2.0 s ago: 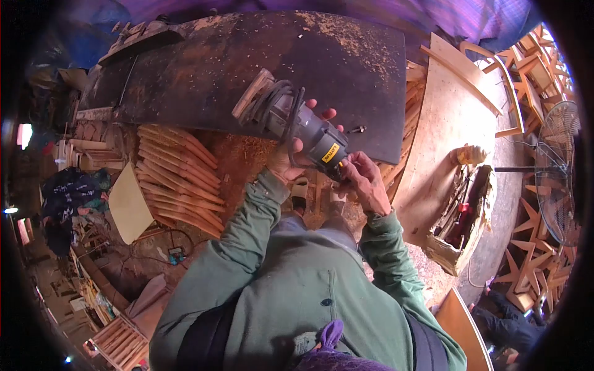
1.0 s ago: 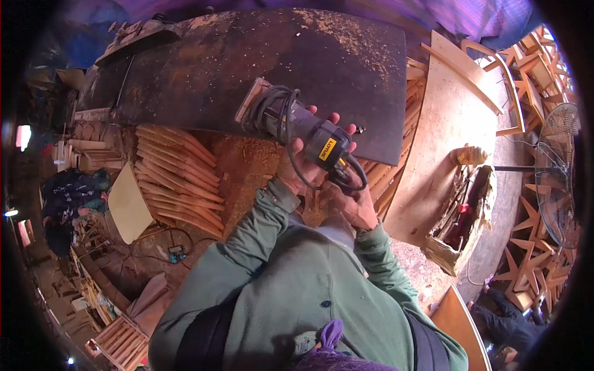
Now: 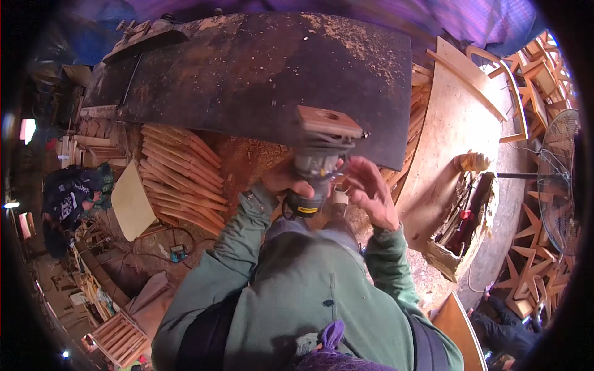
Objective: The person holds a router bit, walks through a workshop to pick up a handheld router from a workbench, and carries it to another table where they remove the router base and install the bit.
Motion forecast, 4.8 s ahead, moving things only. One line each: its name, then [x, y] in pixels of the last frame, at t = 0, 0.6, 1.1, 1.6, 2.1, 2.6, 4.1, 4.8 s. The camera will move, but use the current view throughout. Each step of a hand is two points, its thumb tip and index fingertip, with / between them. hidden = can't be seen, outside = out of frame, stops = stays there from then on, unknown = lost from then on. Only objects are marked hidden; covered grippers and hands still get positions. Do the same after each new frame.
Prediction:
gray handheld router with cord: [317, 162] [341, 180] [349, 173] [348, 176] [316, 161] [285, 176] [278, 217] [296, 237]
left hand: [315, 194]/[337, 157] [321, 214]/[328, 171] [294, 205]/[298, 186] [281, 172]/[287, 160] [265, 197]/[258, 154] [280, 214]/[278, 168] [268, 240]/[307, 205] [266, 252]/[325, 248]
right hand: [351, 196]/[352, 161] [344, 193]/[342, 161] [342, 193]/[357, 152] [338, 207]/[348, 154] [320, 188]/[317, 134] [318, 196]/[318, 158] [351, 256]/[354, 225] [336, 189]/[326, 189]

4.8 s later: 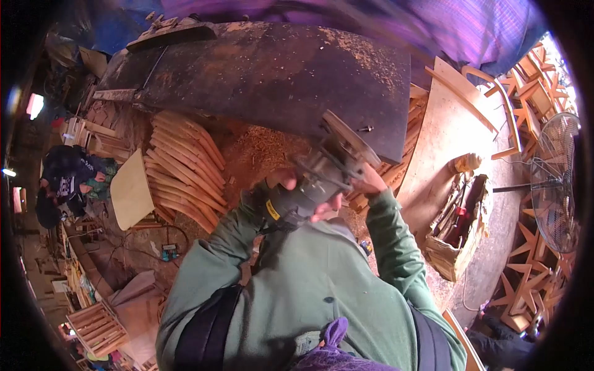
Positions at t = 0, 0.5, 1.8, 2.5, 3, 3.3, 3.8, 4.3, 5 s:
gray handheld router with cord: [316, 178] [294, 168] [300, 175] [321, 190] [305, 155] [299, 143] [318, 122] [332, 128] [320, 124]
left hand: [288, 186]/[339, 196] [283, 178]/[322, 165] [297, 190]/[324, 185] [314, 213]/[339, 201] [311, 174]/[323, 151] [311, 153]/[316, 137] [312, 135]/[321, 107] [319, 132]/[337, 113] [303, 123]/[318, 101]
right hand: [345, 163]/[335, 165] [427, 194]/[421, 198] [409, 186]/[402, 175] [421, 135]/[417, 131] [431, 215]/[422, 213] [407, 211]/[398, 206] [359, 209]/[366, 196] [344, 129]/[364, 107] [350, 116]/[355, 104]

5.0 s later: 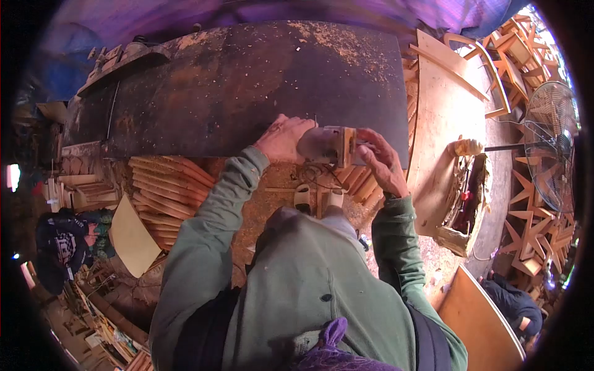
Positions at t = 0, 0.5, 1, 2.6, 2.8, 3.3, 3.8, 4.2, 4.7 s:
gray handheld router with cord: [317, 146] [314, 135] [311, 122] [395, 180] [395, 180] [395, 180] [395, 180] [395, 180] [353, 142]
black-framed eyeglasses: hidden hidden hidden hidden [454, 164] [506, 254] [509, 289] hidden hidden
left hand: [303, 158]/[315, 128] [308, 150]/[319, 130] [309, 138]/[316, 107] [489, 5]/[488, 29] [396, 145]/[415, 118] [432, 325]/[495, 316] unknown
right hand: [361, 150]/[362, 130] [375, 150]/[374, 132] [376, 147]/[375, 135] [526, 102]/[516, 81] [499, 177]/[495, 153] [533, 267]/[551, 260] unknown

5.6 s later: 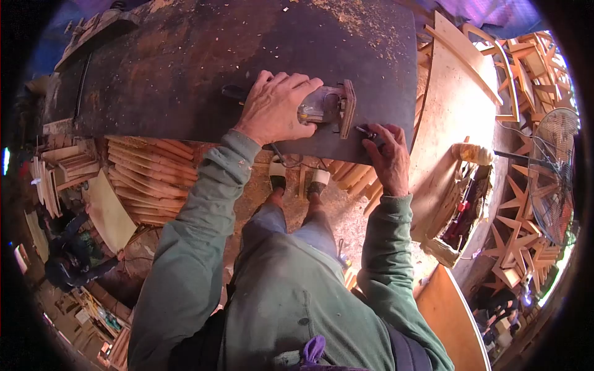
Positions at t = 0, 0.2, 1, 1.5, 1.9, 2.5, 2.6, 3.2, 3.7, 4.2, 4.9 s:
gray handheld router with cord: [308, 106] [310, 105] [325, 103] [324, 103] [324, 103] [326, 104] [326, 103] [321, 102] [316, 103] [315, 104] [310, 104]
small metal router bit: [368, 133] [370, 132] [367, 116] [362, 111] [362, 109] [356, 108] [354, 108] [352, 107] [352, 108] [354, 109] hidden
right hand: [368, 142]/[375, 128] [371, 140]/[377, 128] [369, 124]/[368, 112] [364, 121]/[363, 107] [365, 118]/[363, 104] [360, 115]/[357, 103] [359, 115]/[356, 103] [356, 115]/[352, 104] stops

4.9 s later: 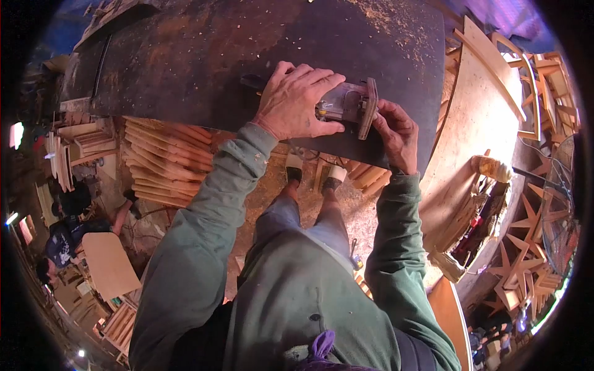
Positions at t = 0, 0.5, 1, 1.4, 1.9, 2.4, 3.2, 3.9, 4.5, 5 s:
gray handheld router with cord: [329, 100] [326, 100] [319, 101] [317, 101] [317, 101] [315, 98] [317, 102] [321, 106] [326, 108] [319, 105]
left hand: [337, 125]/[342, 76] [344, 121]/[350, 85] [354, 117]/[361, 91] [354, 117]/[361, 85] [359, 114]/[359, 84] [358, 111]/[359, 85] [355, 117]/[364, 84] [353, 125]/[367, 89] [331, 132]/[344, 89] [298, 125]/[319, 87]

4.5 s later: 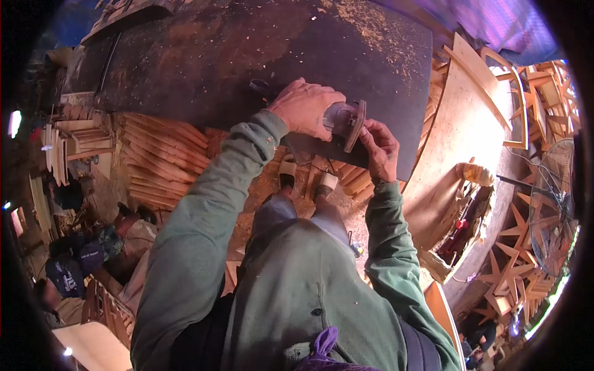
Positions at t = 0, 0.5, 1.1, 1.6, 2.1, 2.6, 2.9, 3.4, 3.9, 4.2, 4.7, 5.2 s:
gray handheld router with cord: [323, 115] [317, 112] [317, 112] [319, 112] [328, 130] [337, 156] [328, 167] [289, 169] [239, 174] [221, 211] [208, 321] [233, 360]
small metal router bit: hidden [362, 130] hidden hidden hidden hidden [357, 125] [301, 117] [234, 120] [192, 165] [169, 316] [209, 362]
left hand: [326, 136]/[339, 99] [299, 129]/[318, 97] [300, 130]/[318, 93] [300, 130]/[315, 96] [317, 159]/[314, 121] [338, 181]/[334, 163] [323, 191]/[338, 169] [285, 205]/[307, 169] [240, 208]/[261, 173] [236, 241]/[245, 206] [225, 333]/[205, 300] [244, 366]/[225, 349]
right hand: [362, 130]/[362, 122] [363, 130]/[362, 123] [363, 130]/[362, 122] [364, 128]/[364, 122] [336, 159]/[331, 155] [357, 171]/[347, 168] [350, 178]/[342, 179] [329, 153]/[332, 122] [240, 150]/[245, 121] [239, 187]/[229, 166] [286, 263]/[289, 257] [265, 308]/[262, 301]

